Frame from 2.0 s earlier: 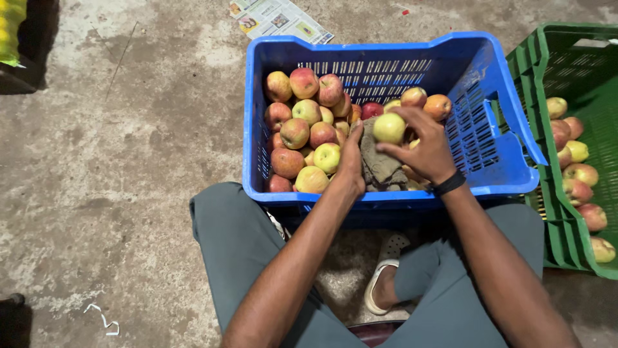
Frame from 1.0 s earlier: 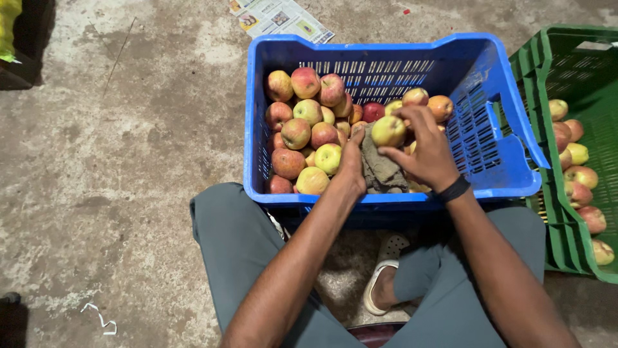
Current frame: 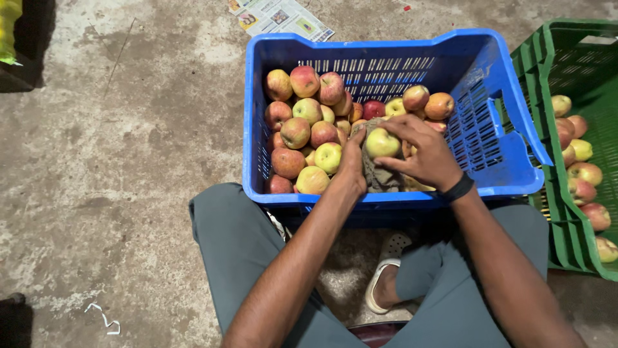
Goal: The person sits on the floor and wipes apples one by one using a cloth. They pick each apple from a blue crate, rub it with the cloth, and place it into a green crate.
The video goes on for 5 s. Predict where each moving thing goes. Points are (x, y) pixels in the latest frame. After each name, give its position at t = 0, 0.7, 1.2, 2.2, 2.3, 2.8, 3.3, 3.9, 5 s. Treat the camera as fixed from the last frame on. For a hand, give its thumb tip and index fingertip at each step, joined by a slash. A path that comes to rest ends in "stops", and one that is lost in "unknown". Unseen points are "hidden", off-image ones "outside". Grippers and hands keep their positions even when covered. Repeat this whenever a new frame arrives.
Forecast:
grey-brown cloth: (381, 172) (383, 165) (381, 168) (382, 170) (384, 169) (377, 166) (381, 166) (377, 170) (376, 155)
yellow-green apple: (382, 143) (394, 124) (392, 142) (389, 141) (392, 133) (393, 146) (390, 138) (376, 148) hidden
right hand: (376, 163)/(378, 123) (380, 140)/(398, 105) (387, 139)/(399, 131) (379, 155)/(392, 124) (384, 149)/(400, 121) (390, 168)/(397, 132) (388, 156)/(395, 118) (378, 164)/(385, 132) (577, 118)/(589, 103)

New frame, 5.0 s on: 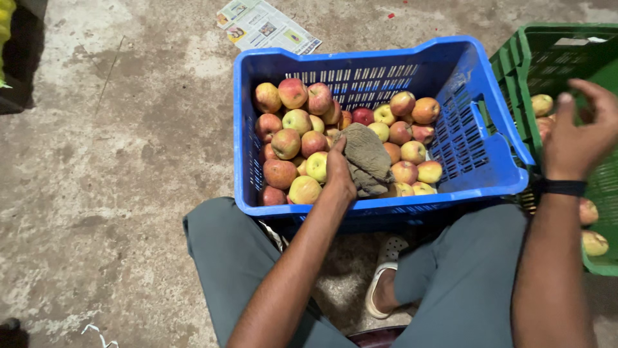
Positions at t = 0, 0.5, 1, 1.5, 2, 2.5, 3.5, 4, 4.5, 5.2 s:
red and yellow apple: (403, 103) (398, 96) (381, 111) (379, 135) (384, 144) (380, 134) (380, 130) (367, 136) (374, 146) (368, 146)
left hand: (343, 135)/(363, 133) (336, 133)/(354, 131) (330, 132)/(351, 128) (340, 131)/(357, 121) (349, 138)/(372, 130) (344, 143)/(362, 133) (342, 138)/(361, 130) (341, 140)/(361, 130) (344, 138)/(364, 129) (344, 126)/(362, 122)
right hand: (558, 111)/(567, 96) (394, 106)/(405, 93) (382, 110)/(389, 113) (377, 163)/(384, 119) (387, 154)/(392, 126) (373, 154)/(381, 117) (371, 154)/(383, 114) (361, 162)/(371, 118) (370, 163)/(382, 123) (366, 164)/(370, 125)

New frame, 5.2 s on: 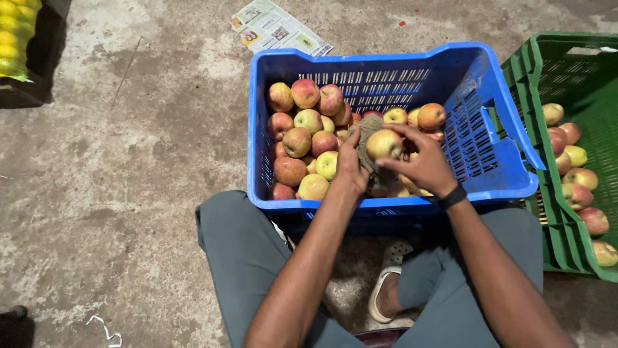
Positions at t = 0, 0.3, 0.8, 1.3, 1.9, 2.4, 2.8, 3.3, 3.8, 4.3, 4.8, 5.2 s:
grey-brown cloth: (374, 160) (374, 163) (372, 166) (376, 169) (374, 170) (374, 171) (371, 169) (371, 169) (375, 174) (376, 176) stops
left hand: (357, 128)/(374, 124) (353, 130)/(375, 129) (354, 135)/(378, 131) (353, 134)/(380, 134) (356, 135)/(384, 133) (356, 133)/(380, 131) (356, 133)/(380, 132) (353, 135)/(377, 130) (359, 135)/(381, 136) stops
right hand: (379, 165)/(385, 127) (383, 156)/(390, 121) (373, 165)/(380, 128) (374, 157)/(385, 126) (373, 166)/(377, 132) (372, 167)/(378, 134) (372, 172)/(378, 128) (374, 176)/(372, 131) (382, 168)/(379, 131) (384, 171)/(383, 133) (382, 176)/(377, 141) (387, 167)/(385, 125)

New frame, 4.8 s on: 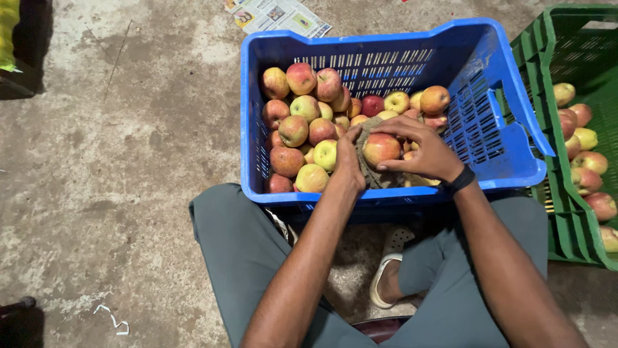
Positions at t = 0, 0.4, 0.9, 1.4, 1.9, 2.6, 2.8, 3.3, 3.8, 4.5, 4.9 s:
red and yellow apple: (381, 150) (382, 150) (382, 141) (380, 142) (376, 149) (398, 140) (397, 124) (385, 136) (380, 133) (386, 152) (393, 131)
right hand: (381, 169)/(374, 132) (385, 161)/(383, 115) (379, 162)/(382, 117) (375, 161)/(378, 115) (373, 165)/(360, 129) (390, 150)/(398, 123) (386, 129)/(405, 103) (378, 155)/(388, 118) (374, 154)/(382, 114) (382, 179)/(374, 130) (384, 155)/(394, 111)

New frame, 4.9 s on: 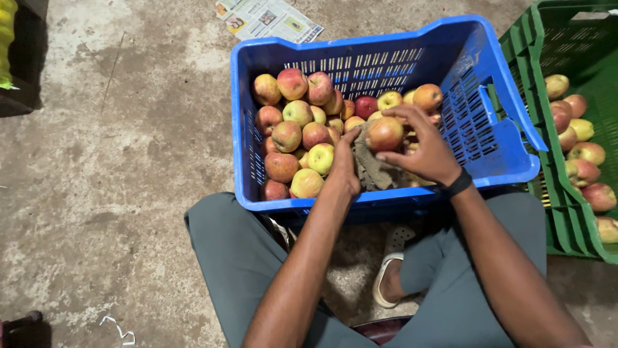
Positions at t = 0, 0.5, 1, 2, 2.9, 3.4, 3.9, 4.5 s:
red and yellow apple: (384, 134) (376, 138) (373, 146) (376, 140) (371, 152) (373, 157) (377, 148) (452, 150)
left hand: (359, 128)/(382, 130) (358, 128)/(377, 130) (356, 129)/(377, 131) (355, 129)/(372, 129) (351, 129)/(370, 126) (356, 132)/(376, 136) (356, 133)/(375, 133) (349, 134)/(369, 134)
right hand: (377, 158)/(385, 113) (374, 168)/(378, 118) (372, 173)/(373, 117) (368, 164)/(373, 117) (369, 176)/(368, 125) (375, 179)/(368, 137) (375, 171)/(375, 128) (592, 117)/(589, 118)

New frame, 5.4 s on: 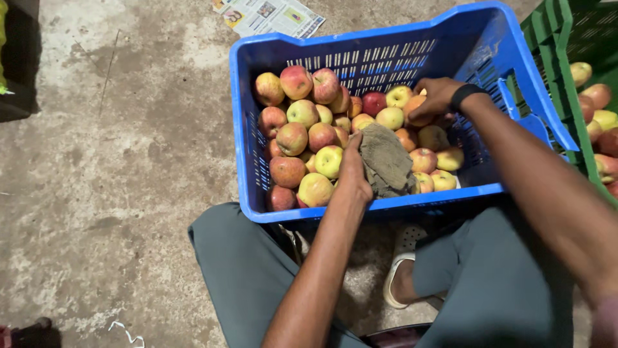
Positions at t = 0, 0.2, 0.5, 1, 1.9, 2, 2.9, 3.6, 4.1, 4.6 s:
grey-brown cloth: (385, 159) (388, 158) (387, 163) (383, 145) (386, 164) (387, 163) (381, 149) (384, 148) (381, 152) (390, 167)
orange-yellow apple: (418, 109) (419, 112) (399, 146) (389, 188) (398, 162) (395, 162) (391, 187) (391, 188) (386, 188) (402, 161)
left hand: (359, 131)/(384, 131) (362, 129)/(383, 128) (362, 130)/(384, 129) (362, 129)/(380, 124) (364, 133)/(387, 130) (368, 131)/(392, 130) (366, 131)/(392, 132) (369, 131)/(394, 132) stops
right hand: (413, 115)/(422, 89) (413, 114)/(420, 91) (395, 163)/(403, 115) (393, 190)/(389, 148) (391, 164)/(407, 114) (388, 166)/(403, 115) (401, 178)/(398, 145) (404, 175)/(405, 147) (398, 190)/(403, 149) (391, 164)/(405, 120)

